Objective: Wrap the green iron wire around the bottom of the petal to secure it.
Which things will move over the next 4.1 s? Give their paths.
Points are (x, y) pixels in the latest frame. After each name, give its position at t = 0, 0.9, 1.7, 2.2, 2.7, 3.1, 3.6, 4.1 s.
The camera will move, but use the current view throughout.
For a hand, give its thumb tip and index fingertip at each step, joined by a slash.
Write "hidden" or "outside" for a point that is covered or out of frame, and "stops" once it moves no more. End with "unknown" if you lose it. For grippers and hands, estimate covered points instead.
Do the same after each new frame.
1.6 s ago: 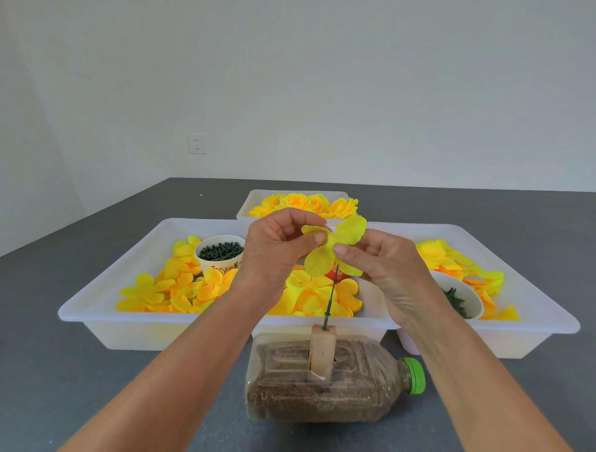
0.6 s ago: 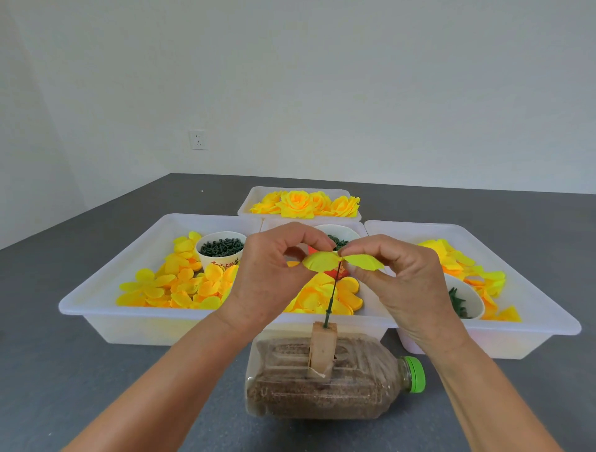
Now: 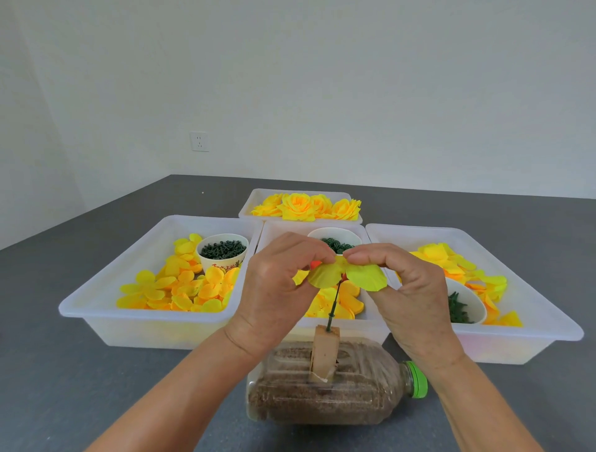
small yellow fabric petal layer: (343, 271) (342, 276) (349, 267) (351, 268) (345, 276) (340, 288) (335, 316) (334, 318)
left hand: (331, 264)/(332, 259) (331, 267)/(330, 269) (341, 283)/(337, 283) (342, 281)/(345, 283) (340, 279)/(342, 273) (335, 279)/(322, 267) (327, 300)/(330, 298) (326, 302)/(326, 304)
right hand: (351, 268)/(349, 255) (350, 276)/(345, 261) (345, 268)/(342, 263) (344, 268)/(342, 261) (346, 276)/(341, 263) (346, 282)/(336, 277) (344, 308)/(336, 309) (341, 307)/(338, 308)

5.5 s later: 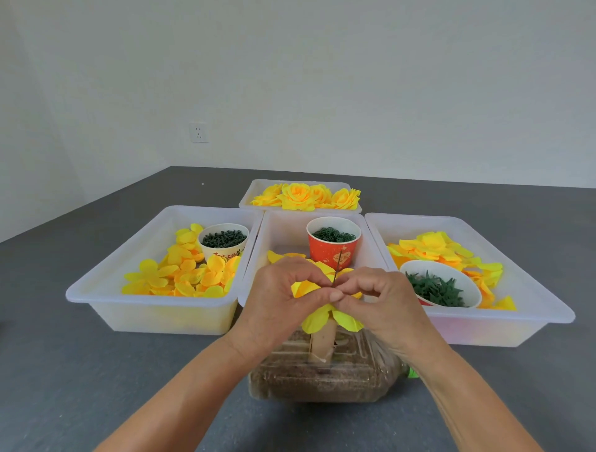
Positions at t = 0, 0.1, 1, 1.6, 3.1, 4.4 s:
left hand: (342, 291)/(336, 288) (342, 292)/(337, 292) (345, 294)/(334, 294) (345, 291)/(334, 293) (342, 294)/(336, 298) (343, 296)/(336, 301)
right hand: (326, 296)/(329, 298) (327, 298)/(332, 300) (330, 235)/(330, 232) (334, 225)/(333, 228) (341, 267)/(339, 245) (332, 275)/(334, 248)

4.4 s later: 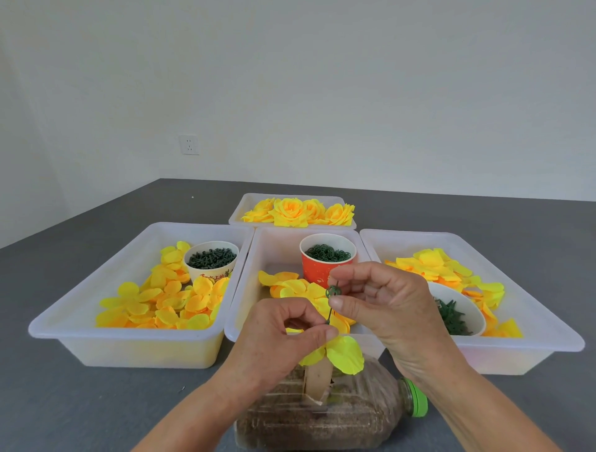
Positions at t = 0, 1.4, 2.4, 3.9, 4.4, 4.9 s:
small yellow fabric petal layer: (335, 351) (336, 356) (328, 351) (328, 352) (328, 362) (328, 357)
green plastic ring spacer: (333, 293) (328, 326) (324, 326) (325, 330) (325, 334) (324, 339)
left hand: (340, 330)/(332, 337) (336, 345)/(329, 327) (319, 307)/(321, 320) (320, 321)/(323, 317) (324, 329)/(327, 338) (327, 363)/(315, 329)
right hand: (327, 307)/(330, 278) (319, 340)/(323, 324) (321, 330)/(322, 322) (323, 327)/(322, 323) (310, 343)/(323, 344) (318, 381)/(325, 342)

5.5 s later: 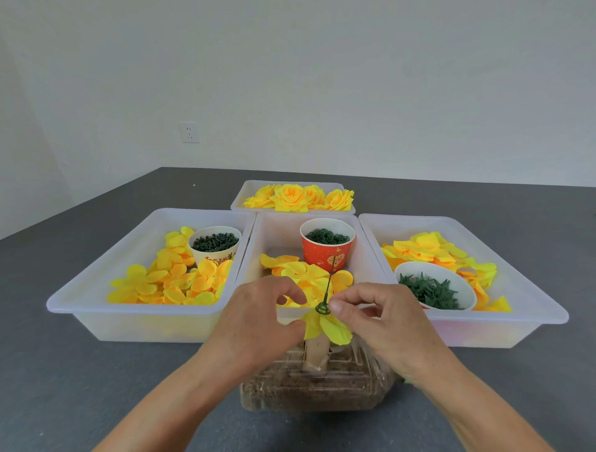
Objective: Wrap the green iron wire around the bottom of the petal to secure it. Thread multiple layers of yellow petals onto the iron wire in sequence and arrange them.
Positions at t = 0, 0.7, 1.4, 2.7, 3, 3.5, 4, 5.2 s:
yellow four-lobed fabric petal layer: hidden hidden hidden (314, 262) (325, 254) (325, 235) (313, 244) (331, 243)
left hand: (305, 315)/(310, 299) (324, 305)/(326, 304) (331, 307)/(332, 306) (332, 306)/(330, 308) (332, 306)/(330, 310) (325, 298)/(328, 293) (303, 238)/(302, 239) (326, 242)/(330, 234)
right hand: (323, 304)/(322, 306) (318, 308)/(322, 305) (349, 272)/(347, 274) (327, 257)/(335, 270) (334, 258)/(336, 264) (334, 240)/(334, 239) (327, 245)/(324, 238) (329, 245)/(325, 233)

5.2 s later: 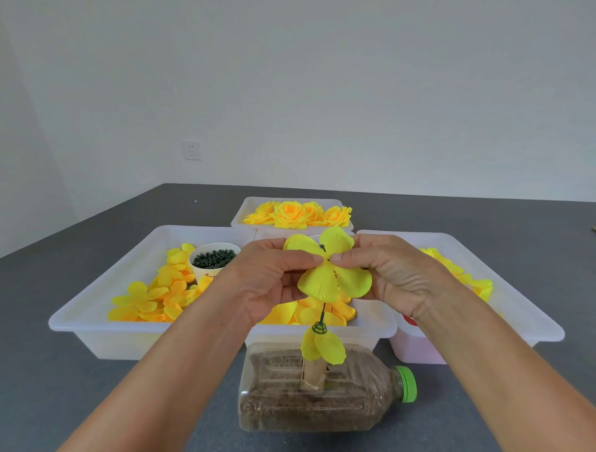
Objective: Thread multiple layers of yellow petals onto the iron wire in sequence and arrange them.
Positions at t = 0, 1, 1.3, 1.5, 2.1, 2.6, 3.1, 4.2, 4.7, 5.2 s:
small yellow fabric petal layer: (322, 344) (322, 344) (322, 344) (322, 344) (322, 344) (327, 350) (334, 356) (320, 346) stops
yellow four-lobed fabric petal layer: (327, 262) (330, 280) (329, 276) (328, 283) (329, 288) (327, 299) (325, 314) stops
left hand: (322, 261)/(327, 253) (329, 284)/(333, 274) (328, 276)/(331, 270) (326, 282)/(331, 275) (308, 267)/(318, 275) (311, 361)/(305, 331) (301, 358)/(297, 337) (297, 339)/(300, 324) (300, 338)/(305, 326) (294, 308)/(305, 318)
right hand: (326, 264)/(321, 252) (326, 280)/(324, 271) (328, 279)/(324, 268) (326, 287)/(322, 275) (328, 285)/(323, 275) (325, 296)/(322, 286) (325, 307)/(320, 296) (321, 319)/(323, 307) stops

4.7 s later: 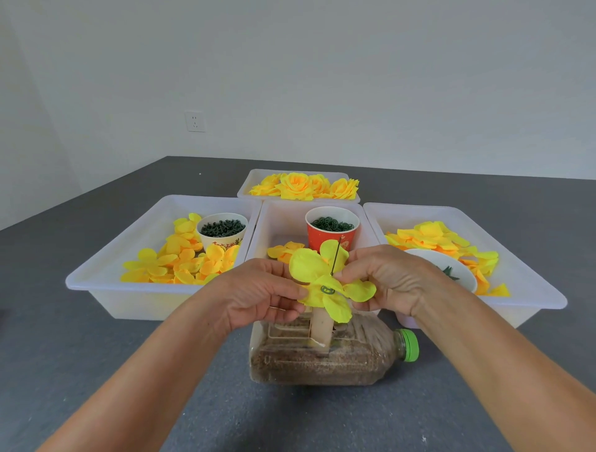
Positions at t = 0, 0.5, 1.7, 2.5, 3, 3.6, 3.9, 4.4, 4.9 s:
yellow four-lobed fabric petal layer: (332, 274) (330, 274) (328, 289) (330, 297) stops
yellow four-lobed fabric petal layer: hidden hidden hidden hidden hidden hidden (318, 253) (332, 243) (343, 234)
left hand: (309, 298)/(313, 288) (303, 271)/(313, 280) (321, 288)/(320, 279) (332, 290)/(328, 282) stops
right hand: (330, 283)/(332, 271) (330, 283)/(334, 270) (327, 289)/(324, 273) (331, 293)/(328, 274) (340, 250)/(340, 247) (322, 272)/(330, 273) (323, 254)/(329, 246) (336, 239)/(333, 230) (351, 229)/(347, 220)

